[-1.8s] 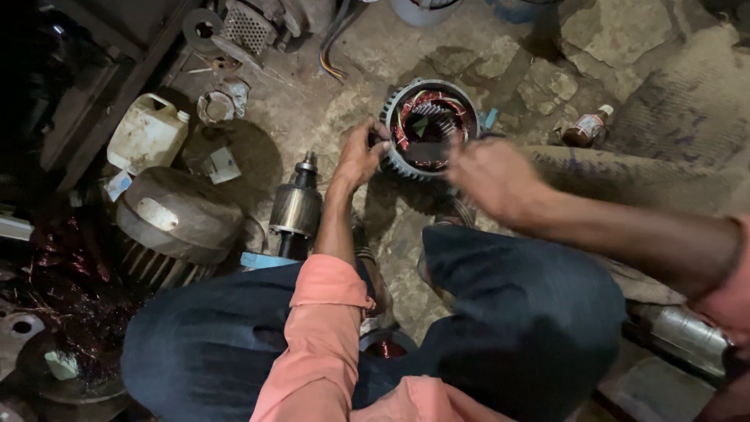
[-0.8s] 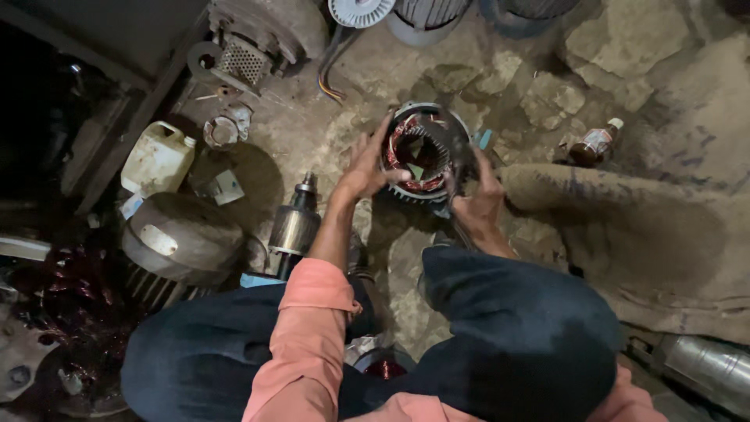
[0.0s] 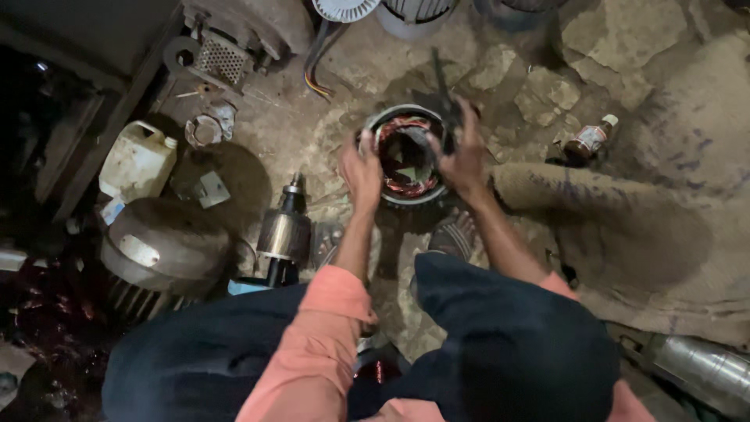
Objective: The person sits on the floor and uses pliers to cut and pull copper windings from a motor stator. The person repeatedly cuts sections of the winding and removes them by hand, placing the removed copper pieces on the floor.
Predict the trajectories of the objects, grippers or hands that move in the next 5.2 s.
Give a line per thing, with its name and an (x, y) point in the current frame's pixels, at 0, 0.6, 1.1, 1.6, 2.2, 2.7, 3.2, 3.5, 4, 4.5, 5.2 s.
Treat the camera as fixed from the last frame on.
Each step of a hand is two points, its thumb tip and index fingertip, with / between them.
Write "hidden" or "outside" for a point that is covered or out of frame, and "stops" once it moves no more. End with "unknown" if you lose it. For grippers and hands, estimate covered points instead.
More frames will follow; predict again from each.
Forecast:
large dark metal scissors: (448, 114) (457, 138) (453, 137) (452, 133) (451, 136) (452, 129) (451, 133) (451, 131) (485, 152) (502, 194) (471, 180)
left hand: (365, 133)/(357, 129) (411, 194)/(406, 163) (417, 191)/(397, 172) (409, 184)/(398, 171) (413, 182)/(402, 172) (408, 181)/(400, 171) (412, 182)/(402, 169) (413, 183)/(404, 169) (352, 138)/(334, 126) (355, 146)/(347, 141) (354, 149)/(347, 140)
right hand: (428, 135)/(459, 97) (420, 169)/(474, 141) (421, 171)/(467, 145) (420, 171)/(466, 142) (422, 177)/(466, 143) (424, 174)/(468, 149) (422, 172)/(467, 145) (422, 172)/(465, 143) (468, 179)/(490, 153) (515, 232)/(498, 198) (486, 205)/(496, 194)

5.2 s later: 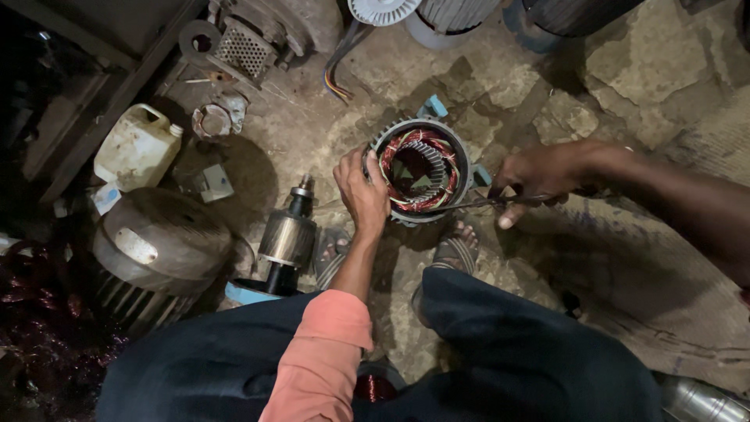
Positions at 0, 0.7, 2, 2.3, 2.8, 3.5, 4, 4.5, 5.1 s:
large dark metal scissors: (490, 200) (474, 206) (462, 214) (497, 203) (492, 190) (487, 211) (505, 131) (488, 80) (481, 203)
left hand: (371, 155)/(364, 145) (371, 155)/(366, 144) (373, 155)/(367, 143) (374, 154)/(367, 143) (436, 194)/(423, 176) (428, 168)/(425, 161) (373, 129)/(376, 125) (397, 173)/(377, 156) (453, 180)/(453, 154)
right hand: (505, 228)/(513, 216) (490, 232)/(492, 205) (485, 229)/(488, 213) (524, 236)/(540, 216) (483, 217)/(501, 203) (465, 222)/(483, 210) (470, 137)/(497, 135) (458, 105)/(507, 71) (469, 236)/(497, 205)

